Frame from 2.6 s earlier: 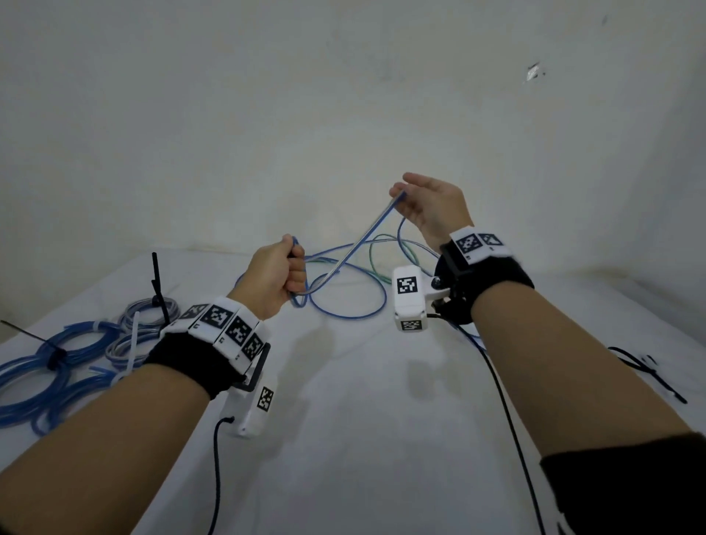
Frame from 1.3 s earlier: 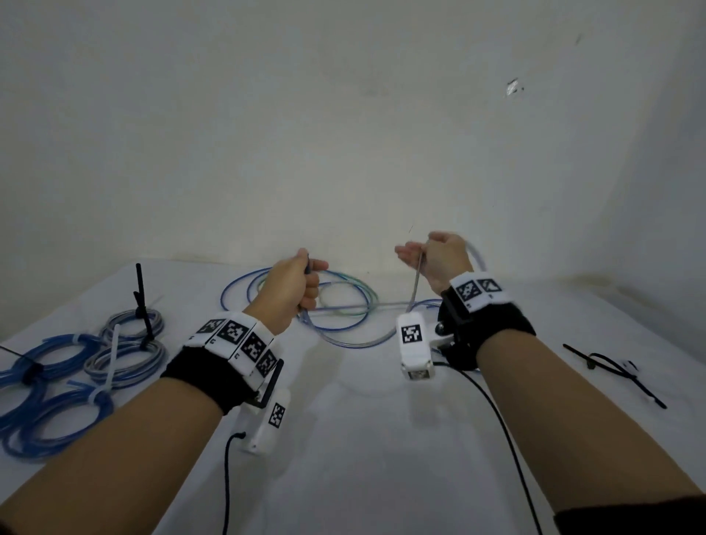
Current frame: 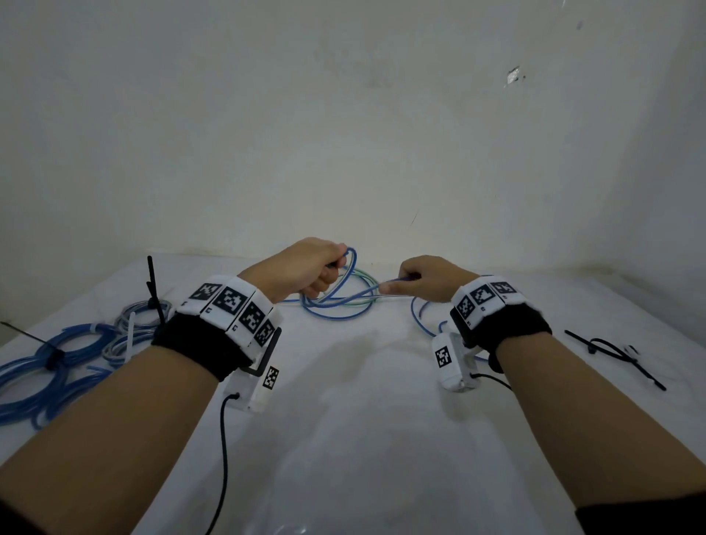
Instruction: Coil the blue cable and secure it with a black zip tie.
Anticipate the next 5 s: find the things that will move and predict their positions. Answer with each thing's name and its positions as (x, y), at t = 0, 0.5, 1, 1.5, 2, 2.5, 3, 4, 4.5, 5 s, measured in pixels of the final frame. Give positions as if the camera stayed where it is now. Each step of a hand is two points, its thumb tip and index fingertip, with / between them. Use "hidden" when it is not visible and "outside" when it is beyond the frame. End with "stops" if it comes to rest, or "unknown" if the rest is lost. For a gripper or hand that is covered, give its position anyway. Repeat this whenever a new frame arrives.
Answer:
blue cable: (353, 289) (354, 292) (355, 276) (345, 279) (321, 256) (329, 245) (344, 248) (346, 314) (361, 297) (328, 267)
left hand: (343, 246)/(341, 262) (351, 261)/(356, 279) (320, 262)/(333, 274) (326, 259)/(342, 274) (308, 237)/(331, 237) (302, 215)/(323, 217) (324, 211)/(337, 223) (348, 276)/(350, 296) (351, 283)/(357, 304) (338, 255)/(352, 271)
right hand: (379, 284)/(407, 291) (376, 280)/(378, 282) (384, 281)/(376, 292) (370, 280)/(364, 295) (358, 281)/(351, 306) (360, 292)/(354, 301) (368, 284)/(371, 283) (380, 306)/(388, 311) (373, 284)/(380, 290) (374, 288)/(348, 267)

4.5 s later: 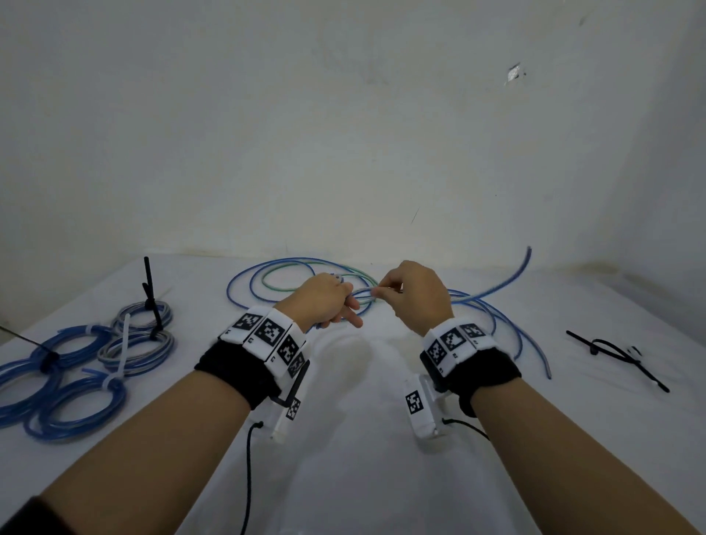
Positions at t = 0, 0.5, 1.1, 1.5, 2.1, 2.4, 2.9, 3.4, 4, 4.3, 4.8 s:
blue cable: (359, 298) (325, 267) (331, 270) (335, 261) (341, 262) (349, 269) (333, 259) (354, 294) (353, 306) (355, 306) (361, 302)
left hand: (348, 284)/(354, 305) (335, 256)/(350, 272) (338, 245)/(353, 261) (333, 238)/(345, 245) (318, 223)/(337, 236) (332, 234)/(335, 252) (306, 225)/(329, 229) (350, 258)/(355, 275) (353, 262)/(351, 274) (352, 266)/(358, 273) (351, 269)/(368, 268)
right hand: (371, 285)/(378, 291) (372, 289)/(345, 268) (365, 274)/(345, 289) (346, 291)/(344, 301) (366, 301)/(362, 290) (389, 288)/(374, 278) (377, 312)/(378, 298) (383, 270)/(373, 260) (372, 274)/(361, 258) (375, 272)/(367, 275) (373, 279)/(380, 275)

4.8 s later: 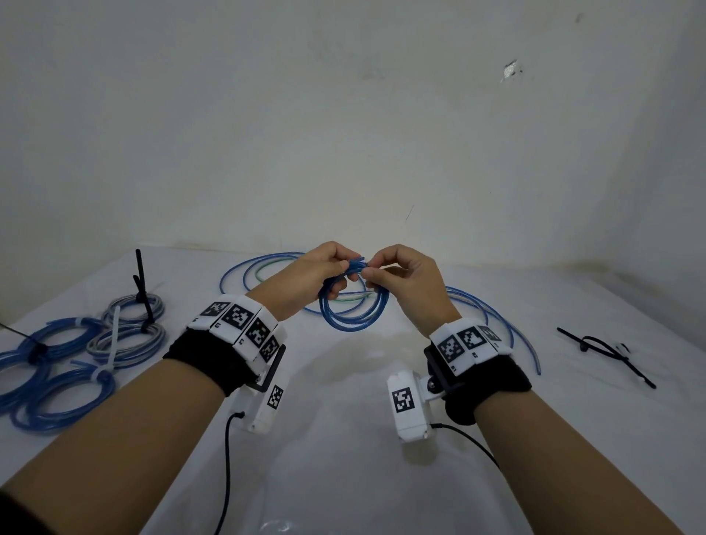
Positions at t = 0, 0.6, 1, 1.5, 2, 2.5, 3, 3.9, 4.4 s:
blue cable: (353, 297) (383, 304) (408, 301) (461, 306) (474, 307) (490, 315) (583, 327) (588, 289) (563, 283)
black zip tie: (621, 357) (621, 357) (621, 357) (621, 357) (621, 357) (621, 357) (620, 358) (619, 358) (598, 287)
left hand: (344, 263)/(361, 263) (378, 265)/(387, 269) (398, 264)/(406, 263) (459, 263)/(471, 291) (467, 269)/(478, 289) (478, 285)/(501, 304) (575, 286)/(598, 318) (577, 259)/(590, 277) (549, 254)/(563, 273)
right hand: (365, 274)/(372, 269) (391, 276)/(386, 260) (413, 277)/(414, 264) (468, 275)/(467, 265) (495, 269)/(488, 284) (500, 278)/(489, 282) (591, 285)/(581, 292) (609, 360)/(629, 354) (594, 292)/(607, 282)

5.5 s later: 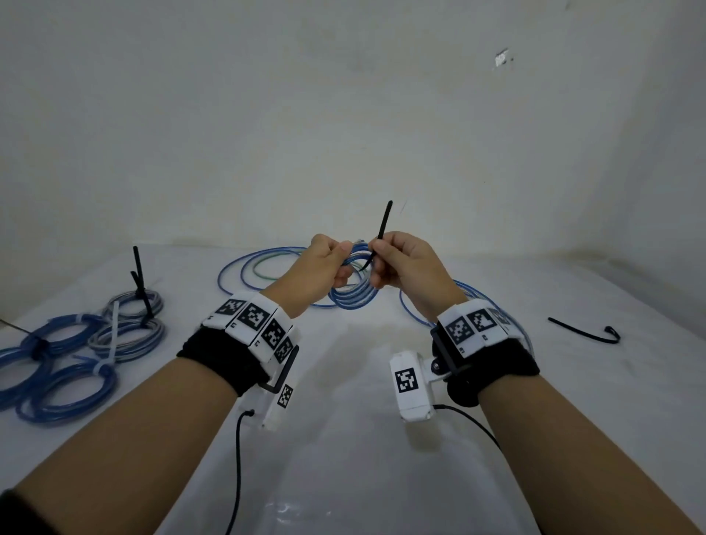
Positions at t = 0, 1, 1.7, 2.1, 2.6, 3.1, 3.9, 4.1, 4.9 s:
blue cable: (353, 277) (344, 283) (345, 285) (345, 287) (350, 288) (357, 289) (372, 298) (372, 302) (366, 296)
black zip tie: (381, 233) (365, 243) (358, 253) (360, 256) (363, 255) (373, 260) (404, 266) (403, 264) (398, 259)
left hand: (348, 240)/(351, 261) (342, 244)/(341, 245) (346, 241)/(347, 243) (349, 244)/(348, 246) (352, 249)/(352, 252) (359, 254)/(359, 256) (377, 260)/(382, 263) (375, 260)/(378, 257) (371, 257)/(375, 250)
right hand: (375, 244)/(371, 253) (369, 242)/(366, 251) (364, 251)/(360, 267) (366, 254)/(361, 271) (368, 255)/(366, 273) (375, 251)/(370, 254) (416, 235)/(410, 241) (417, 231)/(412, 235) (403, 244)/(401, 242)

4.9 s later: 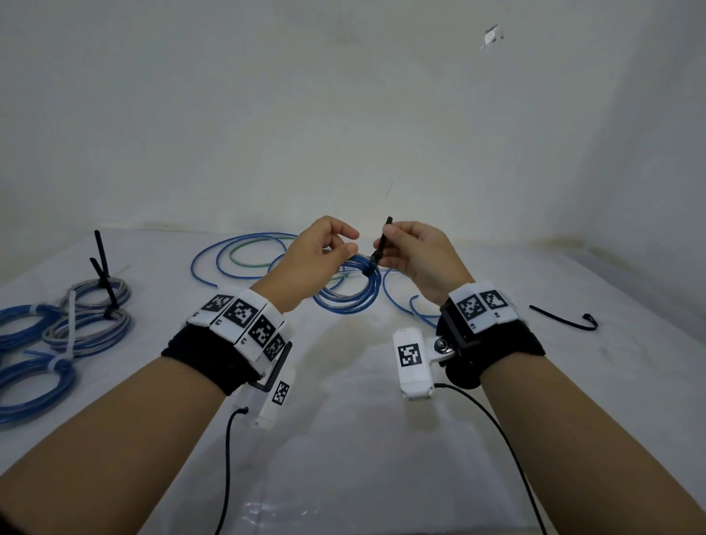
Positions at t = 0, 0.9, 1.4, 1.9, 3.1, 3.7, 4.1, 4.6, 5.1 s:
blue cable: (347, 285) (344, 285) (353, 288) (352, 287) (346, 296) (334, 248) (293, 253) (184, 277) (58, 350)
black zip tie: (381, 246) (380, 239) (366, 232) (366, 232) (361, 235) (328, 206) (276, 208) (132, 232) outside
left hand: (353, 244)/(357, 236) (351, 247)/(354, 258) (350, 243)/(352, 250) (355, 244)/(358, 245) (351, 254)/(359, 253) (306, 210)/(302, 219) (266, 229)/(271, 235) (151, 247)/(163, 252) (17, 358)/(16, 352)
right hand: (386, 231)/(384, 228) (374, 246)/(381, 245) (362, 238)/(366, 237) (361, 235)/(366, 236) (357, 237)/(361, 240) (333, 221)/(332, 239) (306, 239)/(297, 239) (187, 252)/(190, 272) (65, 335)/(70, 348)

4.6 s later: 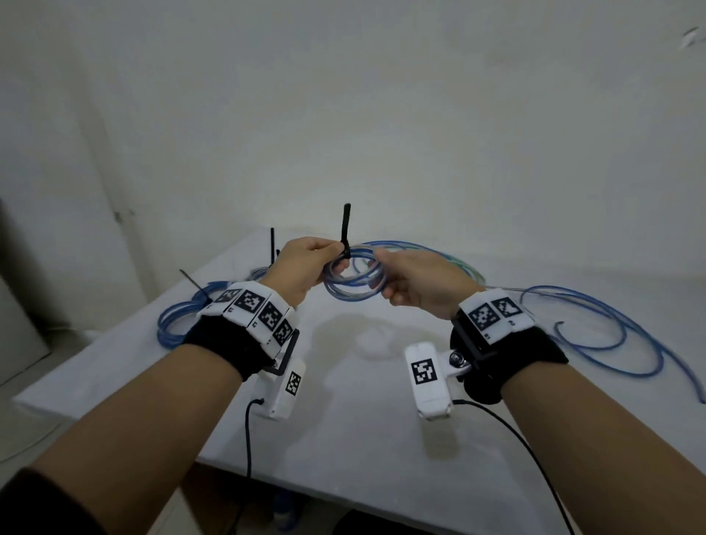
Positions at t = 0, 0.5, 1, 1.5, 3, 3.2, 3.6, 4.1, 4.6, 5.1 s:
blue cable: (354, 274) (261, 319) (189, 379) stops
black zip tie: (345, 232) (244, 289) (170, 357) hidden hidden hidden (222, 352) stops
blue cable: (596, 329) (596, 329) (596, 329) (596, 329) (520, 317) (501, 301) (501, 304) (499, 306) (497, 293) (487, 273)
left hand: (338, 245)/(344, 251) (241, 320)/(243, 315) (171, 373)/(167, 369) (267, 247)/(272, 250) (509, 230)/(523, 240) (480, 213)/(495, 212) (485, 229)/(496, 237) (455, 276)/(457, 289) (467, 252)/(479, 266) (471, 249)/(489, 252)
right hand: (372, 252)/(370, 269) (276, 308)/(277, 319) (198, 378)/(200, 382) (341, 288)/(345, 301) (524, 280)/(522, 286) (512, 298)/(507, 316) (517, 300)/(532, 315) (517, 296)/(507, 307) (515, 270)/(509, 292) (497, 267)/(501, 265)

